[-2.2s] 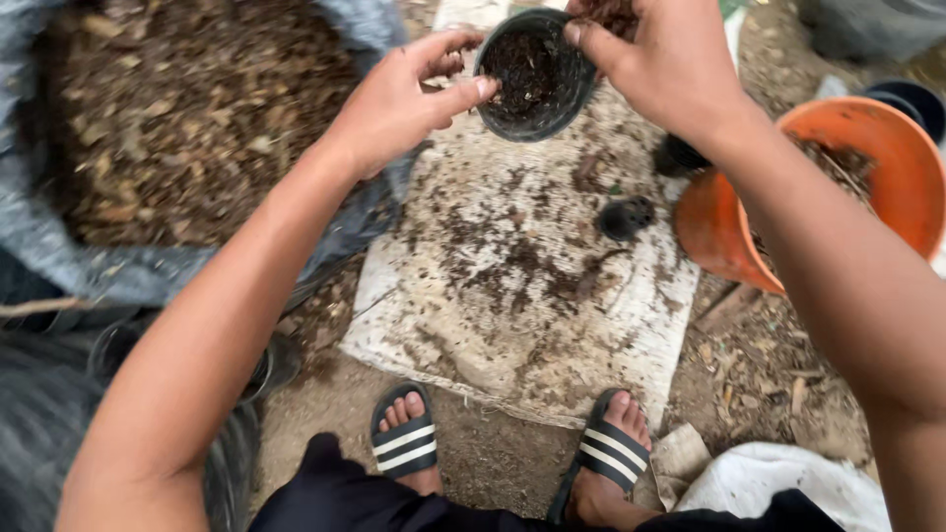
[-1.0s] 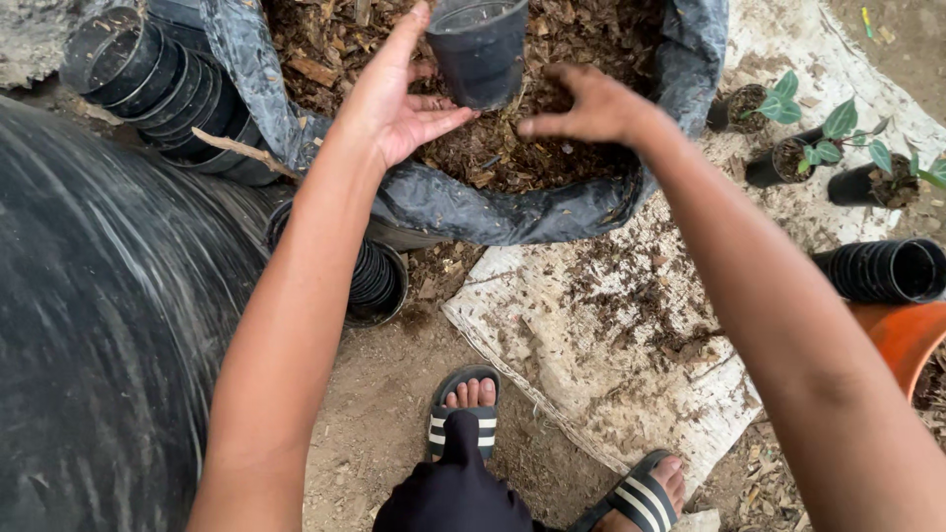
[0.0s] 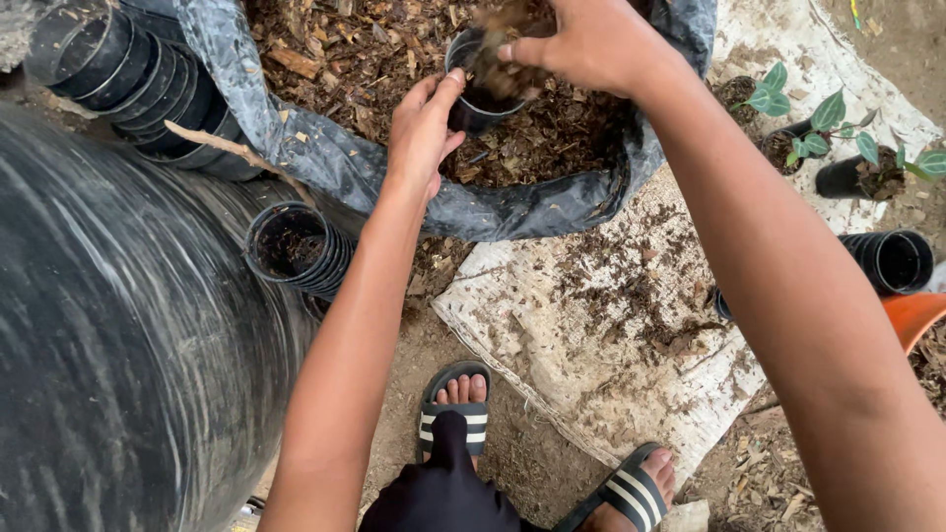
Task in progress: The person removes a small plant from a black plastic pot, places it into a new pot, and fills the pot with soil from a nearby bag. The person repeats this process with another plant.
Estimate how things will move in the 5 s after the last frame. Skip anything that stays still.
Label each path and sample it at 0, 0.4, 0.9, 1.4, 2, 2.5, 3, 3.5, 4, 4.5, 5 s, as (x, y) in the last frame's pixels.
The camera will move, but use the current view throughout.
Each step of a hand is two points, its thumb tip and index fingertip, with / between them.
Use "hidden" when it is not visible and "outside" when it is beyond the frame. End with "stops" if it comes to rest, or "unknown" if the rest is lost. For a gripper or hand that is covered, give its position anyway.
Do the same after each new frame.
black plastic pot (new, with some soil): (488, 81) (482, 80) (490, 87) (710, 216) (644, 263) (650, 259) stops
black plastic seedling pot: (782, 152) (782, 152) (782, 152) hidden hidden hidden hidden hidden (757, 191) (719, 225) (721, 222)
small green-leaved plant with root ball: (814, 133) (814, 133) (814, 133) hidden hidden hidden hidden hidden hidden (750, 229) (764, 226)
left hand: (455, 76)/(447, 79) (449, 88)/(443, 80) (453, 94)/(452, 85) (626, 200)/(622, 196) (607, 263)/(592, 251) (572, 266)/(592, 254) (565, 272)/(567, 268) (627, 248)/(650, 232) (665, 239)/(674, 226) (691, 220)/(686, 208) (701, 220)/(691, 200)

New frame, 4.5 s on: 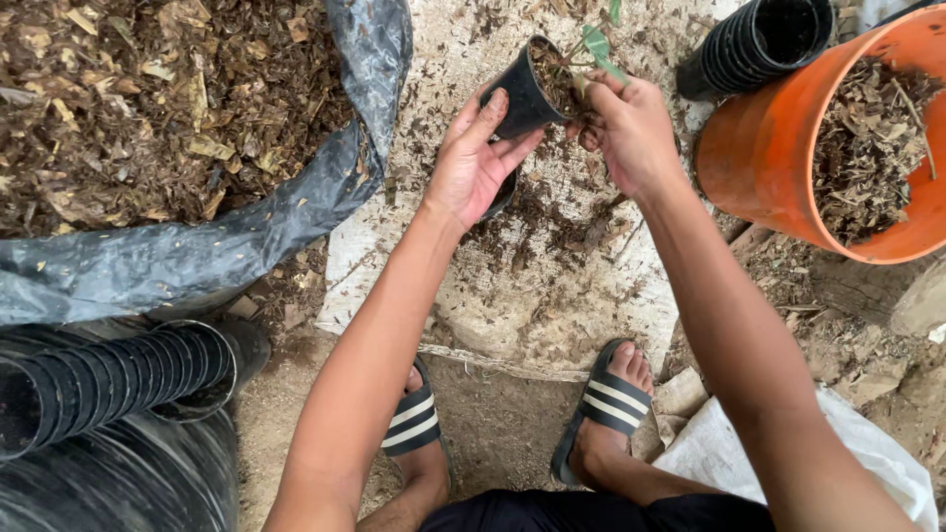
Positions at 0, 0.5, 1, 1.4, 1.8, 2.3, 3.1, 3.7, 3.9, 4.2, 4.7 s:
black plastic seedling pot: (529, 89) (516, 88) (549, 85) (547, 97) (557, 95) (559, 98) (558, 98) (564, 98) (561, 82) (472, 30) (219, 89)
small green-leaved plant with root ball: (573, 71) (577, 62) (590, 81) hidden hidden hidden hidden hidden hidden (575, 95) (579, 91)
left hand: (499, 98)/(507, 79) (501, 97)/(498, 71) (574, 134)/(502, 24) (576, 149)/(537, 51) (590, 147)/(553, 50) (590, 149)/(556, 47) (593, 150)/(553, 47) (600, 151)/(558, 44) (596, 133)/(541, 31) (410, 1)/outside (94, 53)/(144, 27)
right hand: (587, 83)/(577, 84) (565, 80)/(566, 60) (566, 104)/(554, 73) (557, 115)/(533, 88) (564, 111)/(539, 86) (570, 109)/(541, 83) (572, 109)/(541, 86) (575, 109)/(550, 83) (574, 109)/(550, 85) (577, 105)/(554, 77) (578, 93)/(553, 61)

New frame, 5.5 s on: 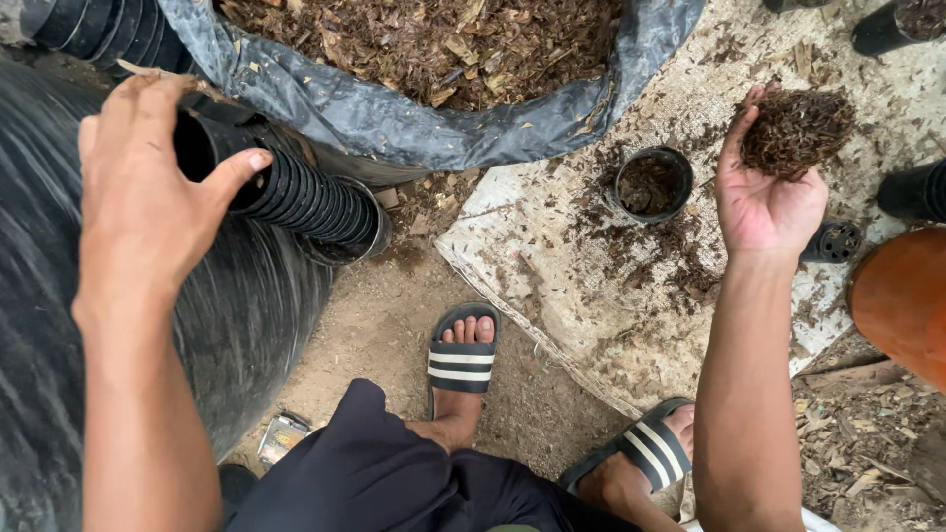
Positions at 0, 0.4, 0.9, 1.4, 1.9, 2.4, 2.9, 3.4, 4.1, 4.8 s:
black plastic pot (new, with some soil): (652, 185) (652, 185) (652, 185) (652, 185) (687, 179) (642, 203) (658, 200) (660, 203) (662, 200) (647, 197)
black plastic seedling pot: (219, 157) (255, 180) (240, 192) stops
small green-leaved plant with root ball: (795, 130) (787, 132) (780, 148) (771, 176) (778, 184) (651, 184) (645, 187) (663, 191) (674, 191) (649, 183)
left hand: (261, 167)/(181, 85) (294, 164)/(239, 90) (329, 193)/(270, 110) (612, 246)/(607, 147) (668, 223)/(673, 132) (638, 224)/(642, 150) (642, 200)/(669, 177) (651, 208)/(667, 192) (647, 201)/(660, 196) (620, 195)/(644, 183)
right hand: (789, 132)/(784, 98) (778, 135)/(773, 100) (788, 148)/(778, 114) (783, 180)/(768, 147) (808, 187)/(789, 167) (658, 192)/(681, 164) (668, 224)/(700, 189) (674, 219)/(684, 203) (697, 210)/(702, 203) (662, 237)/(658, 240)

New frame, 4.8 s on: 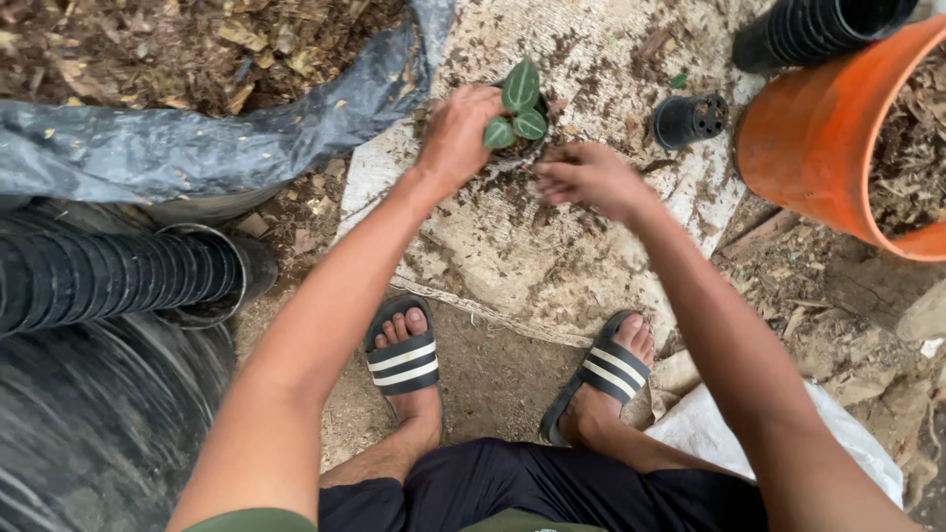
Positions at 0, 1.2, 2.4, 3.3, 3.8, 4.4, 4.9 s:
small green-leaved plant with root ball: (517, 111) (556, 142) (536, 131) stops
left hand: (494, 132)/(513, 112) (533, 130)/(542, 108) (512, 177)/(529, 117) (510, 183)/(515, 121) (511, 183)/(515, 131) (517, 181)/(520, 135) (515, 180)/(513, 99)
right hand: (545, 163)/(544, 167) (289, 119)/(197, 71) unknown

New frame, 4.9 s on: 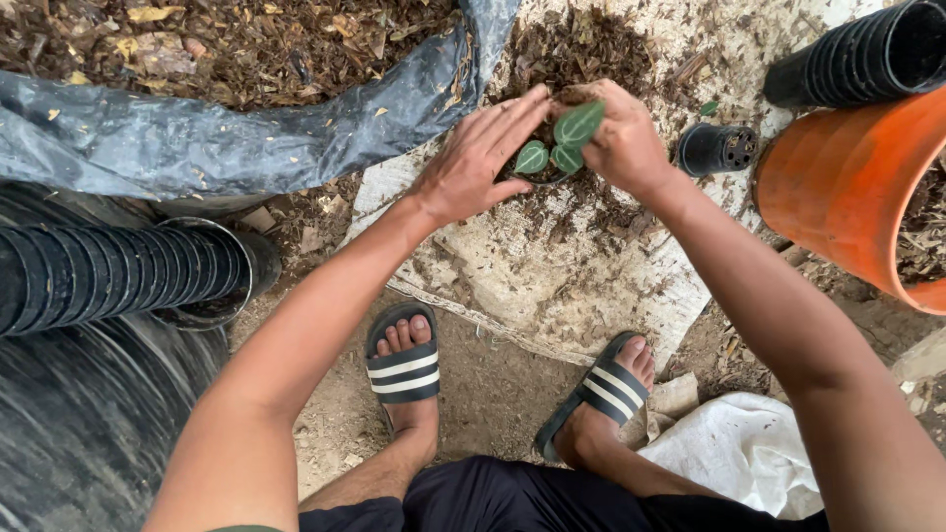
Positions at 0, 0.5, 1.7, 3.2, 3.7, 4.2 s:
small green-leaved plant with root ball: (559, 145) (551, 122) (551, 141) (564, 138) (555, 140) (564, 155)
left hand: (534, 191)/(543, 108) (512, 172)/(529, 129) (522, 166)/(526, 129) (529, 170)/(547, 132) (530, 109)/(542, 111) (515, 166)/(533, 110)
right hand: (565, 123)/(557, 115) (569, 140)/(557, 121) (616, 93)/(607, 64) (565, 160)/(561, 138) (605, 128)/(597, 79) (590, 148)/(585, 111)

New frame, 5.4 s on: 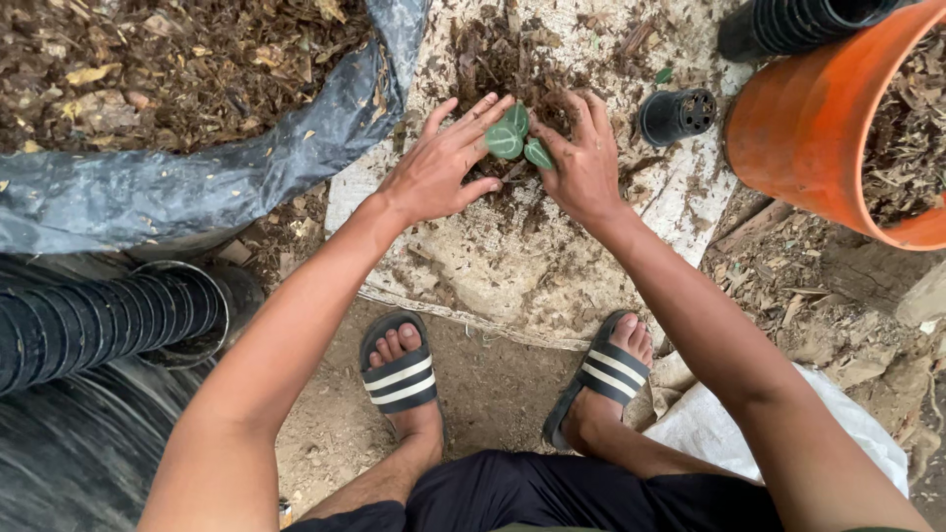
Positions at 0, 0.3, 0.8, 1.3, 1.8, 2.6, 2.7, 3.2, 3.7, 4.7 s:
left hand: (503, 189)/(507, 141) (493, 184)/(506, 142) (485, 116)/(496, 99) (475, 149)/(469, 89) (477, 149)/(518, 121) (490, 166)/(500, 130) (493, 166)/(502, 121) (494, 167)/(512, 112) (489, 164)/(508, 132) (489, 175)/(489, 118)
right hand: (537, 143)/(531, 125) (531, 155)/(527, 135) (571, 141)/(567, 86) (562, 163)/(556, 130) (562, 104)/(563, 83) (544, 146)/(541, 131) (542, 138)/(541, 108) (546, 143)/(548, 108) (540, 149)/(526, 122) (559, 175)/(562, 136)

